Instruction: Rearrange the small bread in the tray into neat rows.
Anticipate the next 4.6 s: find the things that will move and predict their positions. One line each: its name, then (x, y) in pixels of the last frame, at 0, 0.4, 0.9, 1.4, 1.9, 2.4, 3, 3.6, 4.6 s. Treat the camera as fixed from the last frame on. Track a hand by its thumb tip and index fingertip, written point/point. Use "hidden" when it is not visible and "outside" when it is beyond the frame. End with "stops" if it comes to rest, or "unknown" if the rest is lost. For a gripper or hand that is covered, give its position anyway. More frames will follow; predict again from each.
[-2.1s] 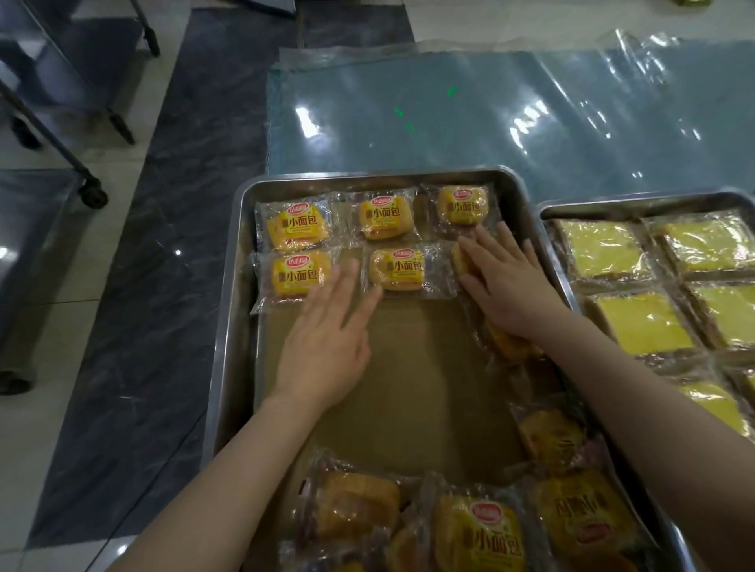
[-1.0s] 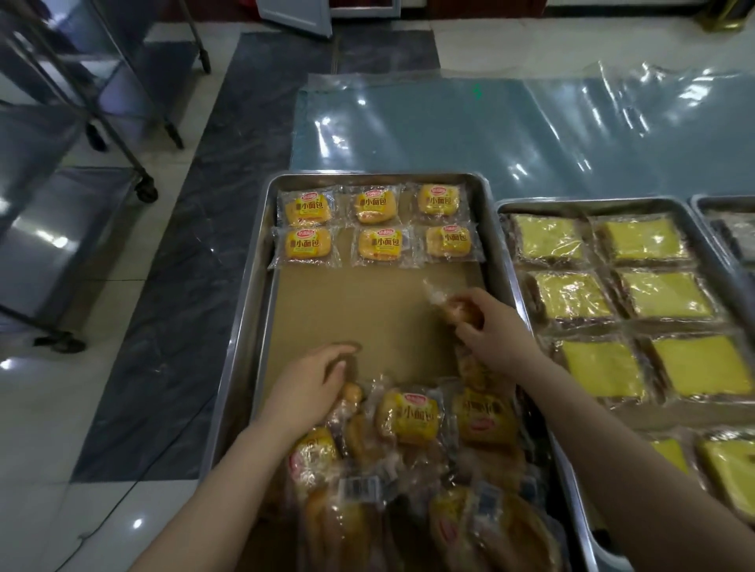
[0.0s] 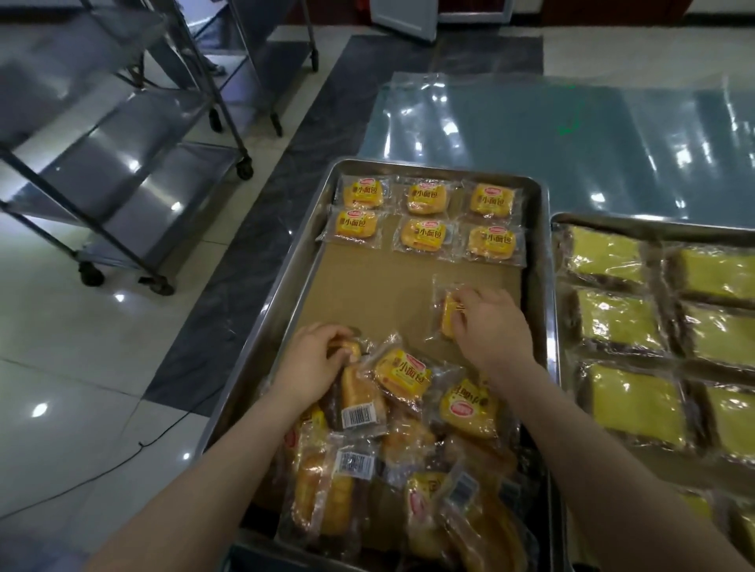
yellow wrapped bun: (460, 314) (465, 288) (482, 286) (491, 283) stops
yellow wrapped bun: (347, 353) (333, 298) (337, 297) (320, 297) (364, 276) (417, 288) (412, 279) stops
yellow wrapped bun: (401, 374) (401, 374) (401, 374) (401, 374) (401, 374) (401, 374) (401, 374) (389, 341) (326, 271)
yellow wrapped bun: (360, 395) (360, 395) (360, 395) (360, 395) (360, 395) (360, 395) (360, 379) (361, 363) (350, 377)
left hand: (348, 348)/(354, 334) (314, 284)/(321, 280) (320, 268)/(348, 264) (306, 267)/(326, 273) (363, 249)/(365, 255) (431, 265)/(441, 238) (449, 312)/(448, 269) (368, 369)/(358, 322) (289, 331)/(288, 287)
right hand: (454, 312)/(456, 295) (466, 299)/(459, 280) (457, 302)/(470, 276) (443, 313)/(469, 265) (447, 312)/(469, 266) (446, 312)/(469, 265) (451, 317)/(468, 272) (389, 336)/(412, 309) (318, 289)/(328, 246)

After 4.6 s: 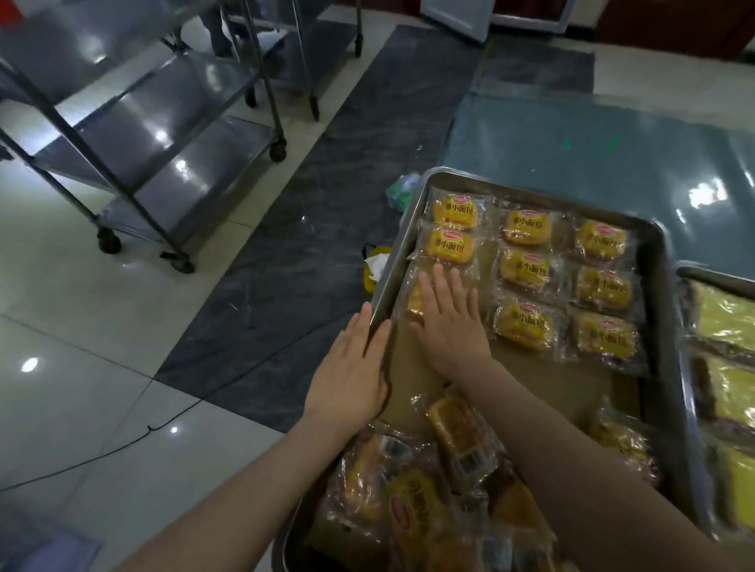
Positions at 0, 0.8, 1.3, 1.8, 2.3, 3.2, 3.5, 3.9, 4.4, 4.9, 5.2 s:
yellow wrapped bun: (458, 430) (454, 426) (455, 398) (423, 407) (440, 357) (432, 346) stops
yellow wrapped bun: (579, 473) (579, 473) (579, 473) (579, 473) (579, 473) (549, 418) (506, 398) (503, 398) (508, 371) (508, 378) (508, 378)
yellow wrapped bun: (623, 446) (623, 446) (623, 446) (623, 446) (623, 446) (623, 446) (623, 446) (623, 446) (623, 446) (623, 461) (606, 442)
left hand: (384, 364)/(388, 314) (382, 373)/(398, 339) (418, 387)/(429, 380) (393, 401)/(405, 396) (398, 391)/(412, 339) (436, 416)/(458, 360) (437, 420)/(454, 365) (436, 422)/(451, 366) (435, 424)/(452, 366) (465, 412)/(471, 354) (446, 420)/(452, 364)
right hand: (411, 317)/(425, 270) (453, 425)/(476, 398) (469, 406)/(467, 384) (473, 442)/(491, 397) (451, 369)/(470, 357) (523, 426)/(538, 379) (507, 407)/(499, 379) (495, 428)/(482, 382) (472, 384)/(500, 342) (641, 468)/(627, 451) (579, 467)/(611, 459)

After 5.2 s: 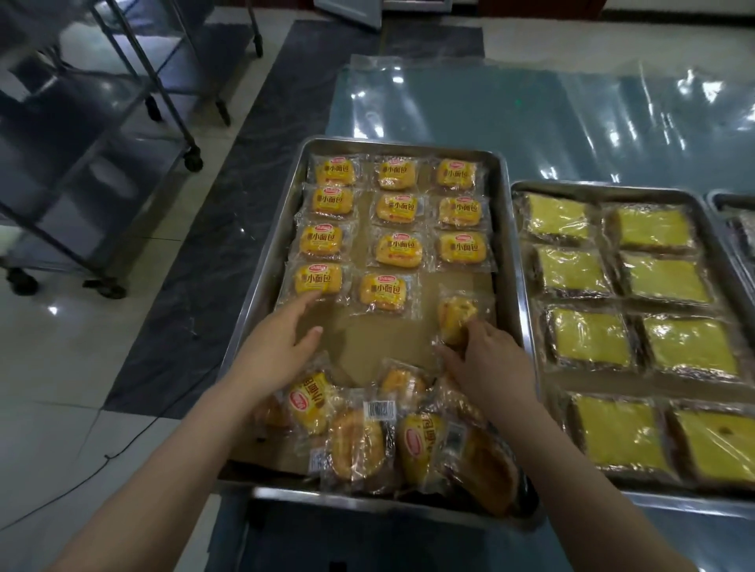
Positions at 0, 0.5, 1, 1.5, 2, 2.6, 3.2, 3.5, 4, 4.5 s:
yellow wrapped bun: (458, 320) (443, 299) (448, 301) (451, 293) (452, 295) (452, 289) (459, 292) stops
yellow wrapped bun: (309, 401) (314, 400) (317, 399) (313, 399) (313, 399) (313, 399) (310, 405) (306, 409) (286, 342) (296, 337)
yellow wrapped bun: (357, 443) (357, 443) (357, 443) (357, 443) (357, 443) (357, 443) (357, 443) (371, 435) (402, 330) (391, 316)
left hand: (323, 326)/(321, 282) (316, 371)/(295, 314) (320, 372)/(296, 318) (373, 312)/(361, 255) (399, 294)/(378, 244) (381, 289)/(366, 243) (304, 403)/(293, 362) (296, 405)/(273, 401) (277, 327)/(288, 312) (317, 312)/(323, 317)
right hand: (439, 342)/(467, 334) (445, 317)/(449, 285) (421, 326)/(435, 280) (424, 297)/(442, 256) (429, 272)/(439, 234) (431, 274)/(440, 241) (335, 420)/(356, 408) (355, 411)/(376, 413) (427, 325)/(422, 323) (419, 313)/(412, 308)

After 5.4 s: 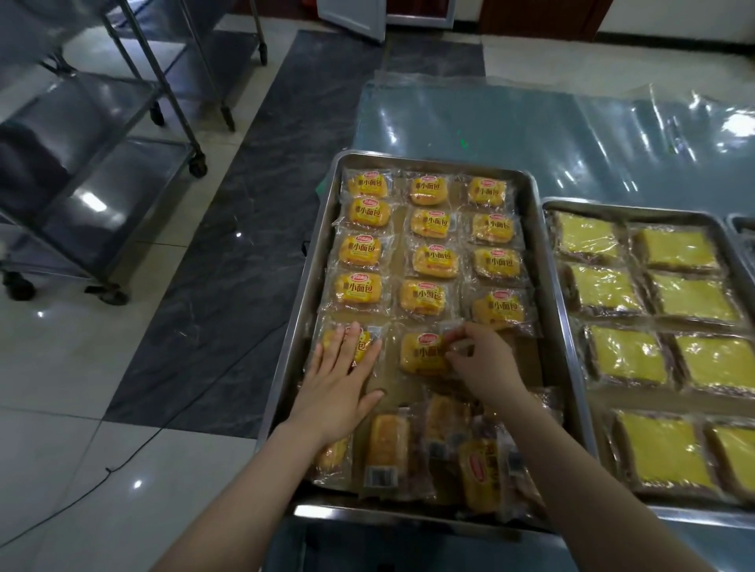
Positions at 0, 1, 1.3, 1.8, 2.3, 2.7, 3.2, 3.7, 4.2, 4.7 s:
yellow wrapped bun: (332, 452) (326, 443) (330, 441) (312, 396) (345, 404) (348, 408) (343, 403) stops
yellow wrapped bun: (387, 446) (387, 446) (417, 452) (436, 383) (433, 388) (432, 413) (400, 400) (360, 451) (349, 448) (342, 447)
left hand: (382, 389)/(376, 334) (311, 430)/(314, 408) (350, 474)/(324, 388) (296, 396)/(302, 388) (335, 401)/(317, 357) (368, 428)/(366, 375) (409, 438)/(400, 377) (339, 428)/(348, 394) (350, 436)/(342, 393) (352, 444)/(332, 386)
right hand: (447, 351)/(443, 339) (377, 450)/(376, 417) (408, 460)/(419, 424) (443, 395)/(446, 374) (450, 393)/(442, 383) (467, 411)/(440, 415) (398, 421)/(403, 409) (386, 438)/(386, 413) (357, 431)/(364, 417) (357, 416)/(346, 373)

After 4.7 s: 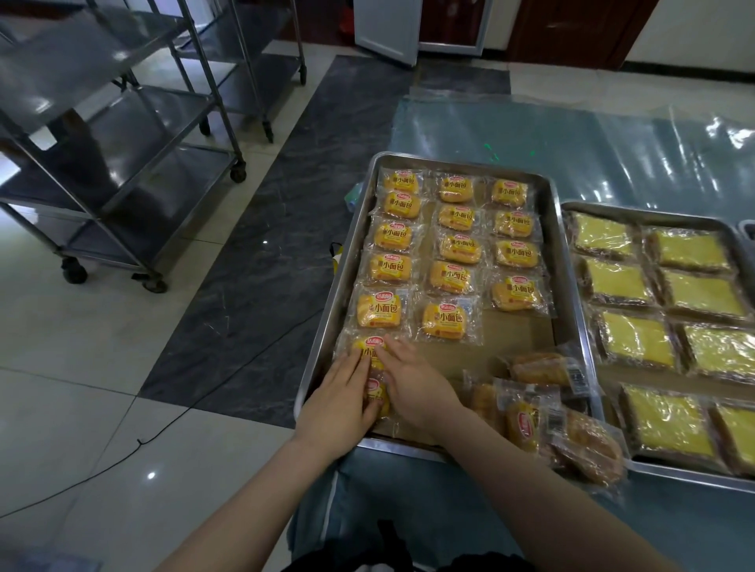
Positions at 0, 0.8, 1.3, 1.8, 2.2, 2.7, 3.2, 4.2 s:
yellow wrapped bun: (484, 403) (490, 415) (472, 357) (449, 371) (445, 380) (464, 386) (460, 385) (462, 369)
left hand: (381, 392)/(366, 342) (389, 398)/(374, 343) (430, 387)/(420, 348) (394, 368)/(396, 373) (400, 373)/(407, 364) (435, 386)/(416, 353) (424, 383)/(410, 360) (433, 367)/(441, 355)
right hand: (387, 370)/(378, 334) (479, 403)/(487, 395) (467, 348)/(475, 323) (458, 385)/(473, 381) (476, 393)/(466, 396) (453, 381)/(461, 362) (459, 371)/(466, 363) (540, 394)/(516, 351)

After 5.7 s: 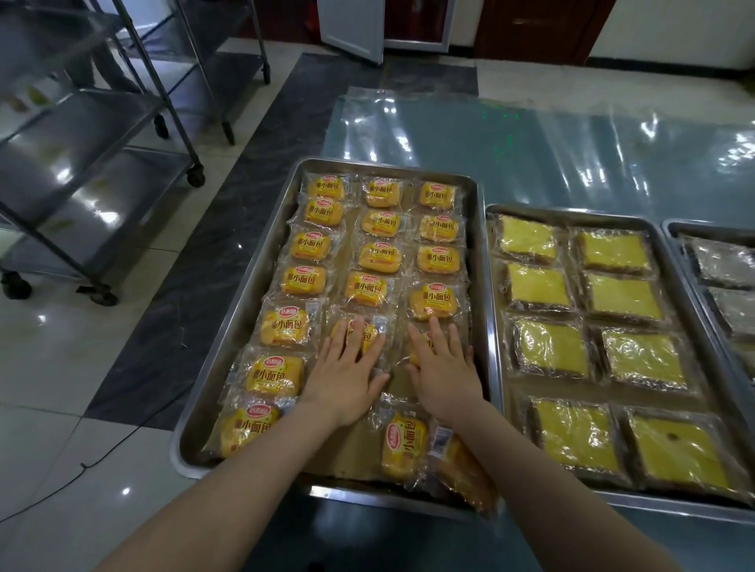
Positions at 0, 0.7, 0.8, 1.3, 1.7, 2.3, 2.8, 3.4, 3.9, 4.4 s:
yellow wrapped bun: (403, 445) (406, 442) (406, 441) (350, 425) (341, 441) (349, 449) (356, 457) stops
yellow wrapped bun: (462, 471) (466, 488) (461, 490) (447, 458) (452, 447) (412, 460) (414, 414) (384, 384) (434, 403) (432, 413)
yellow wrapped bun: hidden hidden hidden hidden (440, 454) (440, 454) (440, 454) (447, 443) (487, 430) (447, 423)
left hand: (387, 368)/(382, 326) (405, 470)/(377, 476) (395, 465)/(384, 465) (304, 421)/(325, 426) (322, 408)/(352, 398) (392, 444)/(391, 428) (388, 418)/(390, 401) (348, 369)/(353, 374) (419, 393)/(409, 353) (369, 453)/(382, 406)
right hand: (407, 359)/(412, 320) (430, 417)/(430, 400) (425, 435)/(432, 390) (438, 460)/(442, 413) (447, 426)/(450, 400) (413, 426)/(404, 416) (446, 405)/(432, 414) (429, 442)/(436, 406) (487, 424)/(498, 407) (457, 426)/(456, 427)

